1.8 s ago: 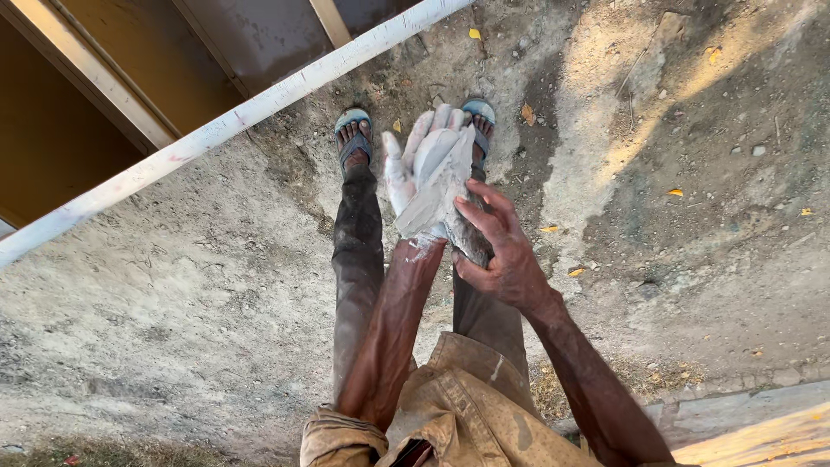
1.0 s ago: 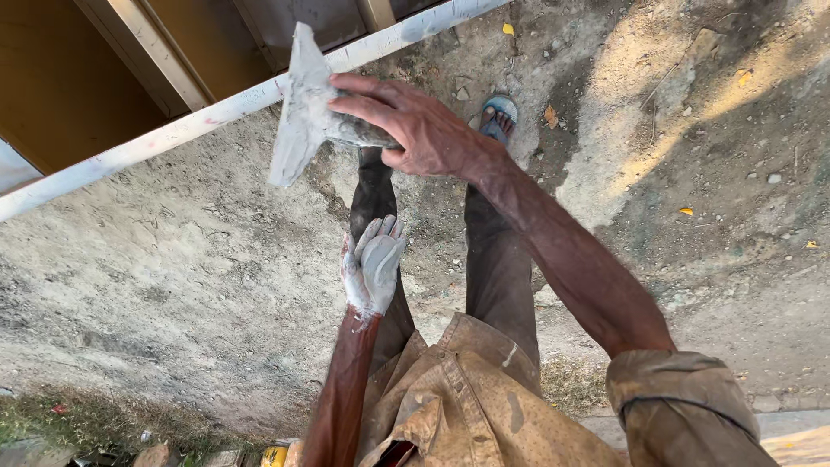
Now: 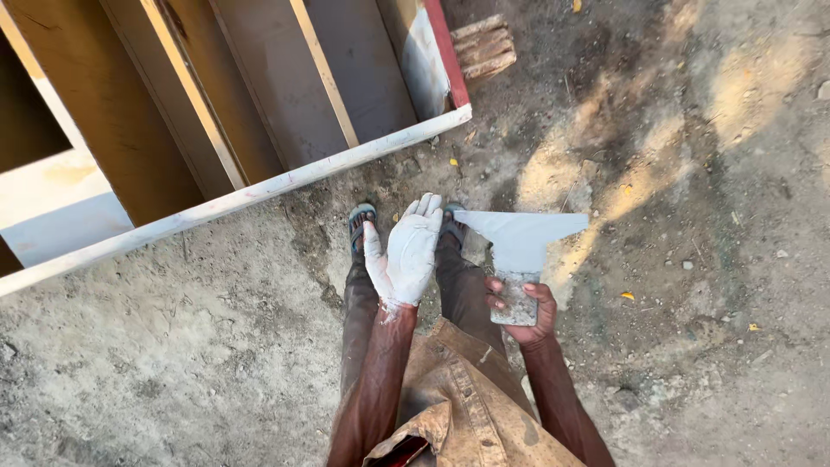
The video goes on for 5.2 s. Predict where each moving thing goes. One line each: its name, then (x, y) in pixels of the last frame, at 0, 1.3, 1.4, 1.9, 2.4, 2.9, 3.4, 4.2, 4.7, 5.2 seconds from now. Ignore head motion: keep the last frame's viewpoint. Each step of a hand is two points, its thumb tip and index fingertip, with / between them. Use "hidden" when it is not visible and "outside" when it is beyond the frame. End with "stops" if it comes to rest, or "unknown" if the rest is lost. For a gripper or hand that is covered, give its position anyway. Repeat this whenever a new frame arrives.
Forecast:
wide putty scraper: (519, 249) (546, 404) (586, 414) outside (723, 115) outside outside (494, 52) (500, 55) (495, 25)
lump of white putty: (411, 246) (530, 376) (570, 387) outside (661, 83) (584, 74) (545, 45) (709, 149) (731, 129) (722, 129)
left hand: (363, 221)/(418, 193) (414, 300)/(616, 301) (504, 298)/(716, 359) (615, 136)/(671, 114) (567, 77)/(634, 12) (485, 101)/(520, 5) (507, 32)/(479, 31) (667, 177)/(661, 152) (686, 156)/(681, 131) (679, 157)/(673, 131)
right hand: (529, 286)/(510, 260) (613, 405)/(533, 416) (663, 428)/(563, 409) outside (748, 180)/(738, 108) outside outside (533, 43)/(494, 41) (512, 59)/(480, 47) (515, 18)/(477, 18)

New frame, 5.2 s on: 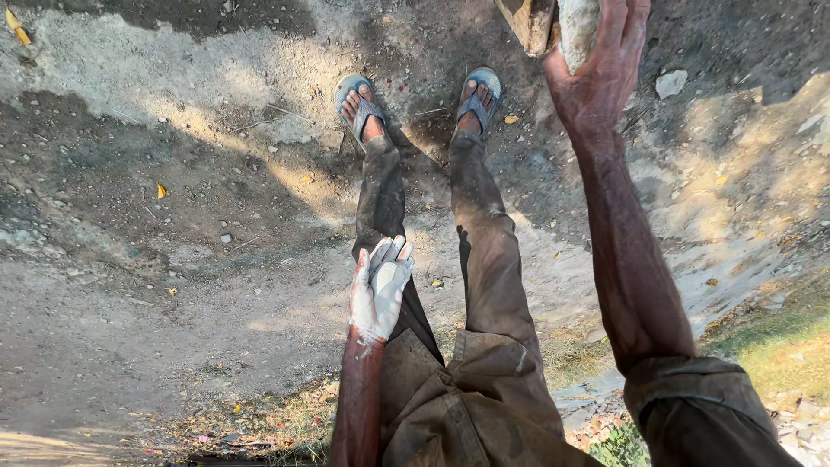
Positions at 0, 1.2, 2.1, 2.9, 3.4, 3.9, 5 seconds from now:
wide putty scraper: (577, 23) (553, 1) (547, 10) (556, 14) (538, 19) (619, 145) outside
lump of white putty: (388, 285) (404, 271) (402, 267) (407, 263) (404, 263) (435, 210) (424, 243)
left hand: (359, 255)/(387, 243) (375, 239)/(403, 227) (373, 237)/(401, 224) (378, 232)/(407, 220) (375, 231)/(404, 220) (384, 170)/(444, 142) (374, 220)/(409, 183)
right hand: (567, 58)/outside (546, 53)/outside (542, 67)/outside (549, 67)/outside (534, 64)/outside (677, 197)/(605, 147) (658, 5)/outside

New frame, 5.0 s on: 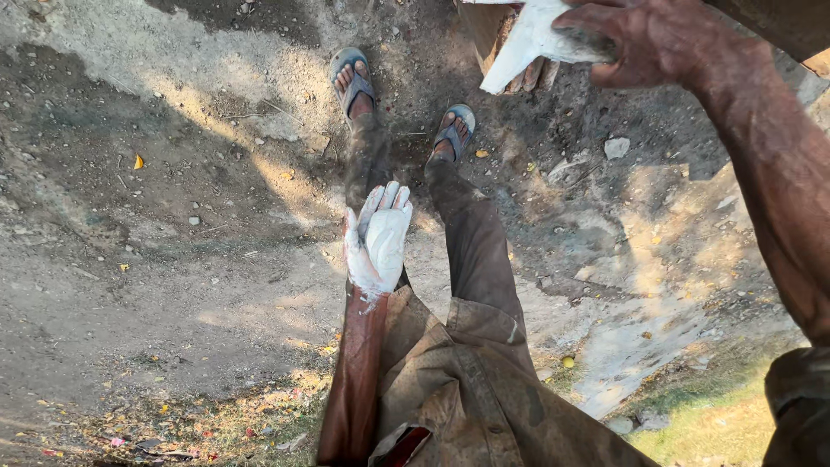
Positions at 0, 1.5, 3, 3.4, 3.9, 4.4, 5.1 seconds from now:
wide putty scraper: (542, 31) (452, 6) (459, 91) outside (457, 183) (595, 86) (596, 62)
lump of white putty: (385, 239) hidden (313, 162) (304, 236) (415, 156) (415, 178) (402, 225)
right hand: (589, 75)/(557, 17) (399, 8)/(458, 26) (458, 166)/(475, 97) (437, 34)/outside (465, 232)/(454, 176) (575, 146)/(605, 100) (577, 119)/(615, 62)

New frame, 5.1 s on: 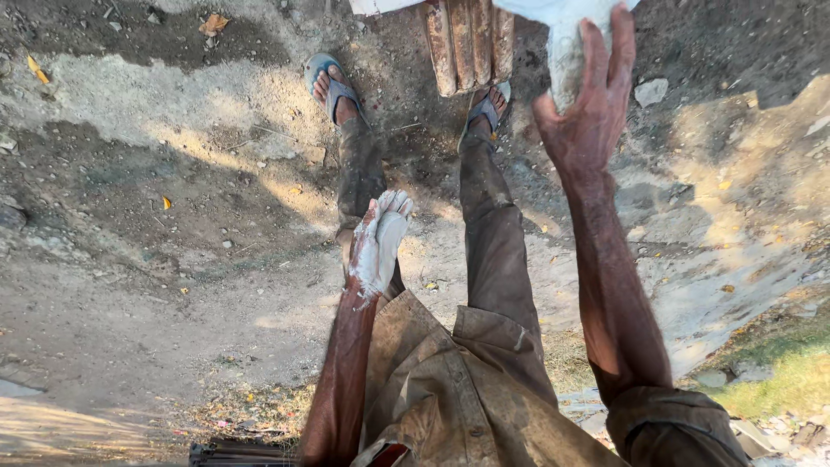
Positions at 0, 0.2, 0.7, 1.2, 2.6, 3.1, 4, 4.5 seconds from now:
wide putty scraper: (568, 26) (541, 24) (539, 33) (611, 16) (587, 28) (658, 10) (669, 6) (701, 15)
lump of white putty: (389, 239) (392, 238) (391, 240) (399, 224) (410, 229) (425, 222) (426, 219) (435, 211)
left hand: (370, 207)/(392, 195) (372, 204)/(396, 192) (371, 208)/(394, 196) (382, 193)/(403, 180) (397, 196)/(417, 186) (412, 190)/(430, 180) (415, 188)/(431, 176) (424, 176)/(442, 166)
right hand: (560, 95)/(587, 24) (542, 70)/outside (538, 71)/outside (598, 85)/(639, 17) (584, 87)/(619, 26) (649, 41)/outside (671, 40)/outside (665, 102)/(711, 46)

